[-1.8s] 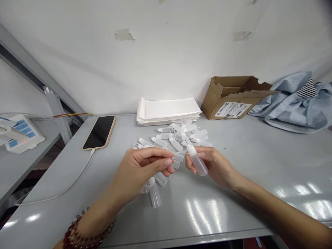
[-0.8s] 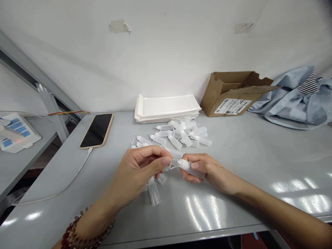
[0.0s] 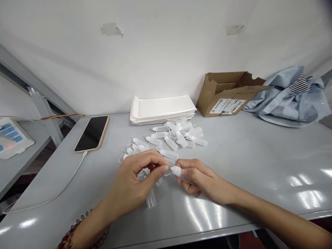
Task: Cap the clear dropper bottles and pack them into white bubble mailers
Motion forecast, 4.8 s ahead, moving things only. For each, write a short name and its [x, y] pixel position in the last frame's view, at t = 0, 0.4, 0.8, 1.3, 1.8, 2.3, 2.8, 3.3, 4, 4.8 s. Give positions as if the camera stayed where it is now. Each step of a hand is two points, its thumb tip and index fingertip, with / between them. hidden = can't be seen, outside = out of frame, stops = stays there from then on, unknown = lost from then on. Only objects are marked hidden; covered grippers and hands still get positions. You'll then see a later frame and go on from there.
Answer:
clear dropper bottle: [182, 174] [181, 175] [170, 166] [144, 176] [148, 179] stops
clear dropper bottle: [181, 139] [181, 139] [181, 139] [182, 139] [180, 143] [179, 143] [180, 143] [182, 144] [180, 144] [176, 152]
left hand: [167, 164]/[168, 172] [168, 165]/[168, 175] [157, 152]/[155, 160] [146, 152]/[143, 161] [151, 143]/[153, 144] [168, 164]/[173, 167] [170, 167]/[167, 171] [171, 165]/[170, 159] [150, 149]/[152, 149] [156, 152]/[158, 157]
right hand: [178, 171]/[184, 182] [176, 172]/[183, 182] [179, 154]/[182, 166] [180, 142]/[184, 141] [182, 143]/[185, 153] [181, 150]/[181, 151] [181, 151]/[182, 148] [181, 151]/[183, 148] [183, 148]/[183, 144] [181, 155]/[178, 149]

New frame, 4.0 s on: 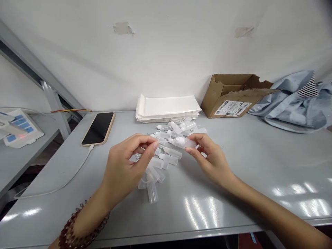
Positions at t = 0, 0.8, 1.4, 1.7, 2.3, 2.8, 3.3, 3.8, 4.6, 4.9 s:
clear dropper bottle: [185, 142] [182, 149] [183, 150] [182, 151] [177, 153] [166, 168] [172, 177] [181, 173] stops
clear dropper bottle: hidden hidden hidden hidden [179, 142] [177, 143] [177, 144] [181, 152] [184, 147] [180, 151]
left hand: [156, 145]/[158, 146] [162, 148]/[164, 153] [162, 150]/[164, 155] [163, 152]/[165, 156] [161, 151]/[162, 156] [154, 152]/[151, 163] [166, 160]/[165, 168] [159, 143]/[163, 141] [159, 143]/[158, 142] [161, 147]/[162, 146]
right hand: [187, 147]/[187, 142] [185, 153]/[183, 147] [187, 153]/[183, 148] [188, 155]/[180, 148] [182, 159]/[177, 150] [185, 146]/[176, 146] [179, 148]/[178, 146] [186, 146]/[182, 149] [188, 145]/[184, 150] [184, 150]/[179, 152]

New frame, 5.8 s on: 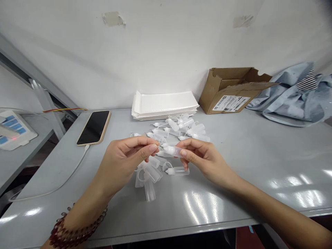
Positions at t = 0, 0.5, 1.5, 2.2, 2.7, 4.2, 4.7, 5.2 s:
clear dropper bottle: [174, 151] [175, 150] [178, 155] [168, 156] [166, 162] hidden hidden hidden
clear dropper bottle: hidden hidden hidden hidden [194, 132] [180, 160] [181, 159] [181, 162]
left hand: [156, 146]/[157, 147] [158, 146]/[160, 146] [164, 152]/[169, 155] [158, 143]/[158, 148] [153, 146]/[150, 158] [166, 155]/[171, 158] [165, 154]/[169, 156] [167, 159]/[171, 161]
right hand: [180, 151]/[175, 151] [179, 150]/[178, 150] [179, 154]/[179, 154] [197, 134]/[196, 134] [200, 143]/[200, 144] [176, 165]/[172, 159] [176, 164]/[172, 161] [177, 168]/[176, 165]

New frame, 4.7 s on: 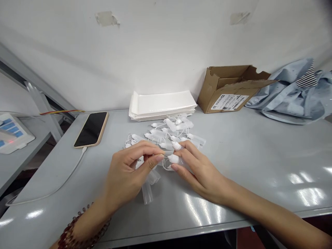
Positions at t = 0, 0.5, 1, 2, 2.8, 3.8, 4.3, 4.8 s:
clear dropper bottle: [178, 160] [178, 164] [179, 160] [170, 161] [170, 161] hidden hidden hidden
clear dropper bottle: [179, 147] [179, 147] [179, 147] [187, 147] [188, 153] [178, 166] stops
left hand: [162, 155]/[165, 158] [163, 160]/[167, 163] [163, 159]/[165, 153] [155, 148]/[157, 148] [154, 148]/[162, 148] [163, 155]/[162, 160] [163, 155]/[163, 159] [166, 159]/[165, 165]
right hand: [173, 165]/[170, 162] [174, 170]/[173, 166] [174, 166]/[172, 164] [187, 147]/[181, 145] [187, 150]/[188, 146] [178, 167]/[180, 161] [178, 166]/[180, 161] [176, 170]/[181, 164]

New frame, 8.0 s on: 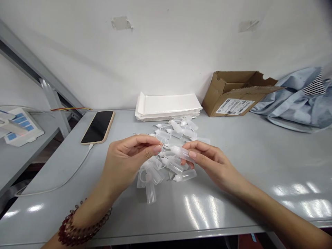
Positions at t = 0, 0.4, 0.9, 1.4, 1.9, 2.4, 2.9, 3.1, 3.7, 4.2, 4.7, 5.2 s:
clear dropper bottle: hidden hidden hidden hidden hidden hidden [190, 134] [190, 134] [190, 134] [197, 135] [207, 129] [198, 147]
left hand: [163, 147]/[160, 143] [163, 149]/[162, 144] [164, 150]/[162, 145] [164, 151]/[166, 152] [166, 155]/[169, 157] [164, 149]/[166, 151] [157, 140]/[157, 138] [151, 138]/[153, 135] [153, 138]/[153, 137] [154, 140]/[155, 138] [158, 141]/[159, 137] [167, 151]/[167, 144]
right hand: [190, 152]/[182, 153] [189, 154]/[181, 154] [188, 153]/[180, 154] [188, 156]/[180, 152] [188, 157]/[181, 155] [183, 158]/[180, 153] [183, 154]/[180, 155] [192, 147]/[187, 147] [199, 150]/[196, 145] [203, 141]/[197, 137] [208, 132]/[200, 136] [200, 145]/[200, 165]

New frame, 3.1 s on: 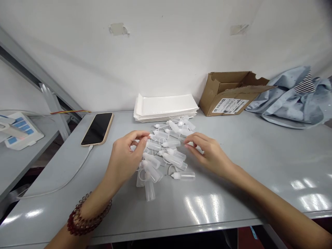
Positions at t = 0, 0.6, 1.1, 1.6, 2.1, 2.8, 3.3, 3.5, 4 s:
clear dropper bottle: [187, 133] [187, 133] [193, 134] [201, 127] [191, 144] [182, 157] [183, 157] [183, 157] [185, 156]
left hand: [149, 137]/[151, 135] [151, 138]/[151, 137] [152, 140]/[153, 138] [156, 141]/[157, 137] [164, 149]/[164, 142] [163, 150]/[165, 151] [164, 152]/[166, 153] [164, 152]/[168, 153] [166, 156]/[170, 159]
right hand: [188, 145]/[184, 146] [196, 149]/[194, 144] [200, 139]/[194, 136] [203, 130]/[196, 135] [195, 143]/[196, 161] [185, 158]/[183, 170] [186, 159]/[187, 172] [185, 158]/[186, 171] [187, 157]/[185, 168]

